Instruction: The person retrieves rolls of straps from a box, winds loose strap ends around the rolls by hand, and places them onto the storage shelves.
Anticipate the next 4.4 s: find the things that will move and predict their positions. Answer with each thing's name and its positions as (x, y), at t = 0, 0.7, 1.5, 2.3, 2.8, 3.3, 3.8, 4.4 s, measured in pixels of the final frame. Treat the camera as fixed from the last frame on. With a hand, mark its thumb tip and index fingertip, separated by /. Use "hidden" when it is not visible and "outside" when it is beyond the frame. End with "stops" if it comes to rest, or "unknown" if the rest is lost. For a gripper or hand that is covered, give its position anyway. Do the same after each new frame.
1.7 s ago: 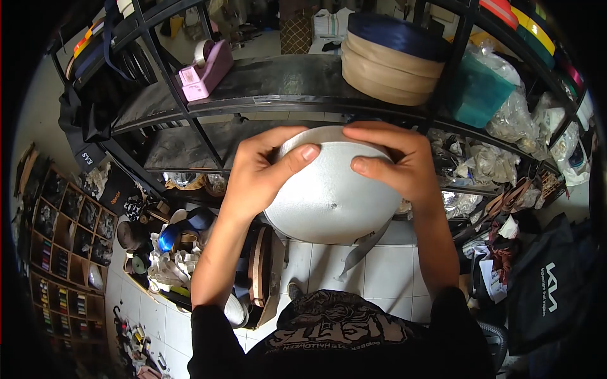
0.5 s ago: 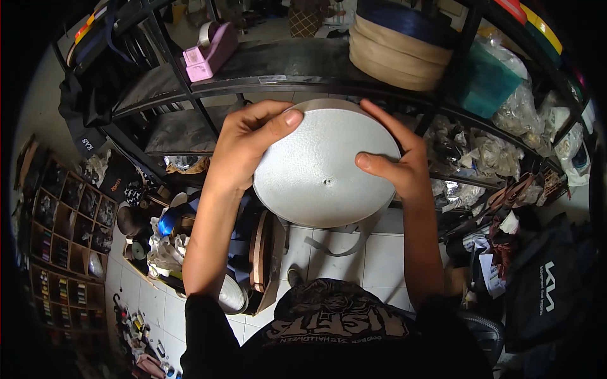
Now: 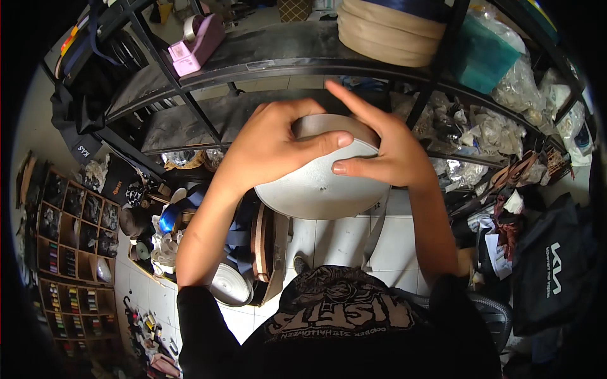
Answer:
large silver-gray strap roll: (322, 175) (301, 81) (330, 87) (353, 130) (353, 136) (339, 166) (297, 106) (320, 70)
left hand: (340, 143)/(322, 128) (159, 46)/(206, 35) (235, 41)/(263, 49) (272, 84)/(290, 86) (303, 90)/(300, 99) (315, 109)/(316, 117) (207, 87)/(234, 76) (239, 105)/(269, 83)
right hand: (340, 170)/(332, 84) (385, 46)/outside (409, 80)/(413, 42) (409, 88)/(405, 56) (403, 95)/(396, 63) (355, 122)/(343, 97) (354, 74)/(355, 39) (371, 94)/(403, 64)

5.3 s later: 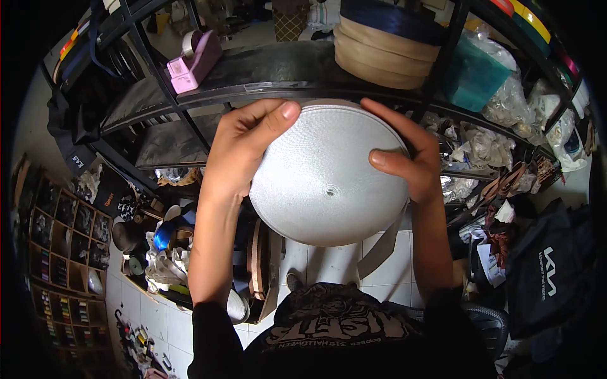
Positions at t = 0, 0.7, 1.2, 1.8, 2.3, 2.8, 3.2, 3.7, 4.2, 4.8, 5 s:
large silver-gray strap roll: (329, 177) (305, 126) (326, 101) (364, 13) outside (391, 3) (388, 1) (394, 2) (397, 7) stops
left hand: (295, 106)/(301, 113) (215, 67)/(236, 74) (242, 90)/(264, 85) (312, 23)/outside outside outside outside (374, 2)/outside (330, 12)/(317, 6) (134, 229)/(134, 222) (175, 302)/(174, 301)
right hand: (375, 161)/(366, 104) (379, 91)/(372, 58) (387, 106)/(396, 88) outside (391, 4)/outside (386, 1)/outside (395, 2)/outside (410, 8)/(456, 2) (451, 31)/(459, 22) (236, 217)/(231, 214) (219, 256)/(214, 253)

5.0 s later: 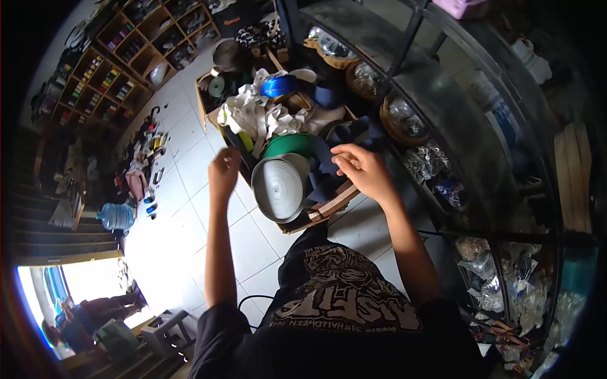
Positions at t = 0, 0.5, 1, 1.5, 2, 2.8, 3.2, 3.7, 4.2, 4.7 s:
smaller silver-gray strap roll: (279, 189) (273, 188) (276, 191) (275, 195) (270, 194) (368, 221) (529, 179) hidden hidden (566, 217)
left hand: (237, 153)/(235, 150) (261, 184)/(261, 186) (263, 181)/(265, 185) (264, 188)/(262, 188) (257, 197)/(254, 187) (307, 124)/(295, 79) (519, 132)/(507, 84) unknown
right hand: (338, 162)/(334, 153) (283, 174)/(287, 159) (285, 179)/(291, 163) (284, 191)/(292, 166) (278, 191)/(279, 174) (394, 129)/(390, 70) (549, 171)/(539, 122) (448, 169)/(450, 140) (486, 227)/(513, 207) (517, 253)/(554, 232)

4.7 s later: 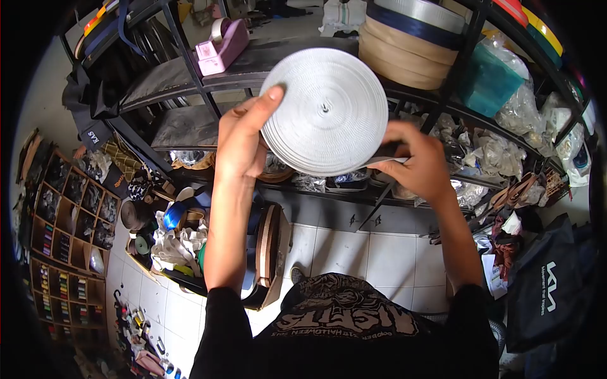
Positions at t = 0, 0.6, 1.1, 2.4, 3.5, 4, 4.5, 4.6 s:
smaller silver-gray strap roll: (324, 111) (357, 173) (369, 219) (320, 143) (355, 174) (357, 173) (348, 79) (347, 68)
left hand: (277, 87)/(287, 95) (343, 151)/(325, 115) (361, 233)/(362, 199) (269, 95)/(282, 94) (352, 134)/(348, 140) (359, 142)/(351, 138) (277, 42)/(297, 41) (277, 37)/(301, 37)
right hand: (374, 166)/(384, 114) (388, 205)/(363, 159) (376, 209)/(345, 203) (355, 160)/(373, 111) (372, 154)/(370, 128) (368, 150)/(360, 124) (393, 88)/(407, 61) (381, 88)/(410, 61)

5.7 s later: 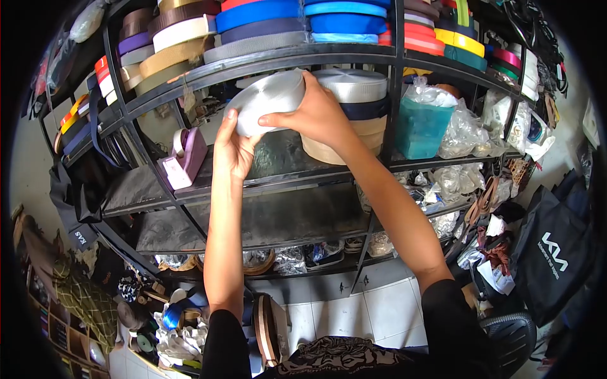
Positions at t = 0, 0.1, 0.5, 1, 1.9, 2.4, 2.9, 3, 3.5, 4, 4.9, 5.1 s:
smaller silver-gray strap roll: (267, 100) (268, 96) (273, 91) (318, 78) (346, 74) stops
thin white strap roll: (241, 366) (241, 366) (241, 366) (241, 366) (241, 366) (241, 366) (241, 366) (241, 366) (241, 366) (242, 365) (230, 364) (218, 357)
left hand: (230, 110)/(243, 103) (228, 102)/(243, 93) (230, 88)/(253, 77) (276, 66)/(293, 69) (324, 60)/(317, 51) (292, 76)/(294, 75) (224, 243)/(223, 231) (196, 270)/(196, 262) (226, 366)/(212, 359) (227, 367)/(217, 369) (219, 371)/(210, 370) (207, 365)/(196, 361)
right hand: (264, 122)/(297, 76) (259, 115)/(309, 70) (257, 106)/(307, 73) (298, 80)/(349, 68) (347, 71)/(390, 67) (389, 91)/(396, 85) (283, 246)/(279, 243) (267, 277)/(264, 276) (241, 329)/(239, 327) (226, 339)/(225, 336) (223, 353)/(215, 345) (210, 346)/(206, 340)

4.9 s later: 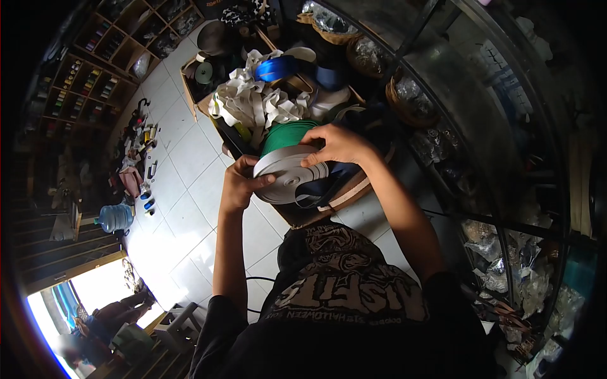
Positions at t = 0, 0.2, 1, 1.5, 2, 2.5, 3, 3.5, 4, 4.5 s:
thin white strap roll: (289, 175) (295, 166) (456, 67) outside hidden hidden hidden (533, 318) (527, 311) (547, 264)
left hand: (274, 179)/(263, 166) (277, 171)/(265, 151) outside unknown
right hand: (305, 164)/(302, 146) (313, 157)/(312, 140) (509, 93)/(489, 39) (351, 151)/(362, 123) (295, 129)/(303, 85) outside unknown

